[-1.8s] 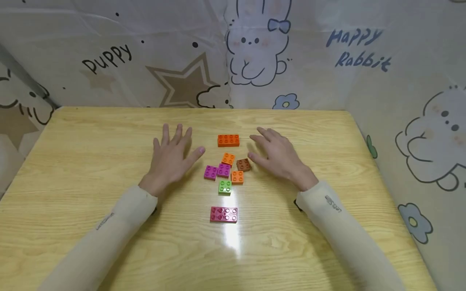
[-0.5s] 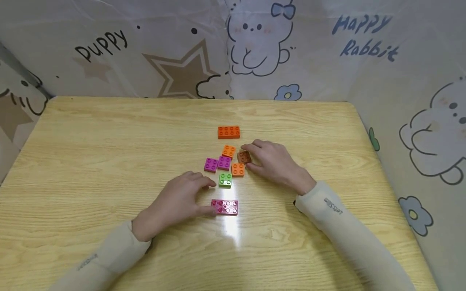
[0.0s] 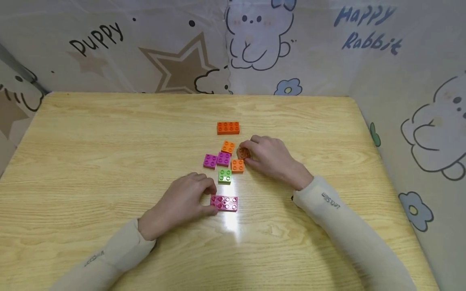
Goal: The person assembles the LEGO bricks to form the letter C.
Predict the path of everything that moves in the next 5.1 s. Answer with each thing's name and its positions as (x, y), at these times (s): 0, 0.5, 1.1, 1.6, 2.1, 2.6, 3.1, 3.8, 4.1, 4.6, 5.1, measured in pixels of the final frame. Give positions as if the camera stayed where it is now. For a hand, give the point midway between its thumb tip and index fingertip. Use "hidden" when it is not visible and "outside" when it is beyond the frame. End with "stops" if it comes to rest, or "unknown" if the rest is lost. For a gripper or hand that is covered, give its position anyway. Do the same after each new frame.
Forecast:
brown square brick: (244, 153) (246, 153) (251, 154) (249, 164) (247, 180) (241, 195) (238, 198) stops
right hand: (243, 154) (246, 153) (250, 156) (247, 166) (245, 181) (240, 195) (236, 199) (234, 200) (234, 200) (237, 201) (237, 202)

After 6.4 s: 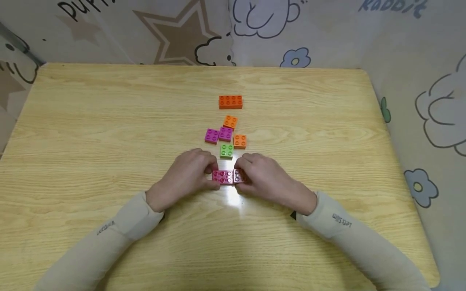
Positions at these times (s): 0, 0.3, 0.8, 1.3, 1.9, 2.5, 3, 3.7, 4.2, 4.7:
magenta square brick: (212, 136) (212, 136) (212, 136) (212, 136) (212, 137) (211, 135) (210, 136) (211, 144) (212, 155) (210, 163)
left hand: (217, 180) (217, 180) (205, 152) (209, 137) (211, 138) (210, 138) (209, 139) (210, 147) (211, 157) (209, 166)

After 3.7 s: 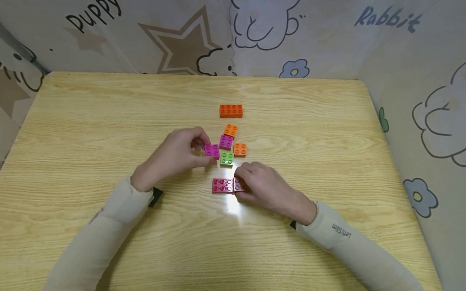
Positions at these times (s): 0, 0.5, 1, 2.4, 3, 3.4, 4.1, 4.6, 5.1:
magenta square brick: (212, 151) (212, 162) (211, 170) (214, 183) stops
left hand: (211, 154) (211, 165) (210, 173) (215, 185) stops

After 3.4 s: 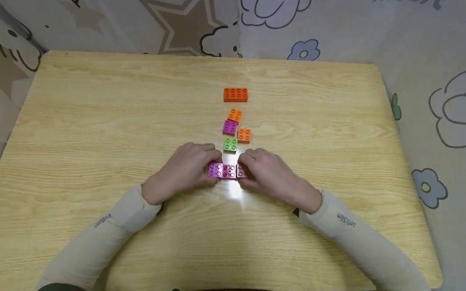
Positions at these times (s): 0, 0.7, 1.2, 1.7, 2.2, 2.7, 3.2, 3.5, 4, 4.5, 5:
left hand: (218, 173) (219, 174) (220, 173) (219, 172) (218, 172) (222, 168) (217, 150) (220, 146) (228, 146) (227, 146) (223, 148)

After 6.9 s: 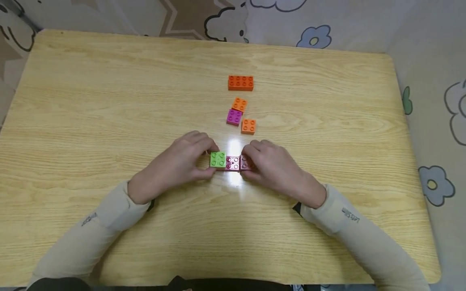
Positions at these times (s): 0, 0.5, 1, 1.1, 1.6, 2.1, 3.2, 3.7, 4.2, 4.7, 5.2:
left hand: (217, 161) (216, 161) (216, 160) (216, 160) (217, 161) (218, 161) (220, 163) (217, 163) (221, 162) (224, 134) (227, 124)
right hand: (244, 166) (229, 161) (222, 163) (222, 163) (222, 166) (222, 165) (245, 166) stops

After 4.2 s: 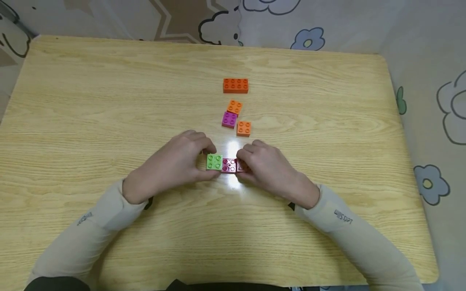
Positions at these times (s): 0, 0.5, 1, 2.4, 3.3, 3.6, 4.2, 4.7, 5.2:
magenta square brick: (229, 120) (229, 120) (229, 120) (230, 120) (220, 122) (215, 128) (212, 147) (213, 157) (213, 159)
left hand: (216, 164) (219, 137) (222, 126) (229, 122) (218, 124) (212, 130) (212, 149) (212, 159) (212, 160)

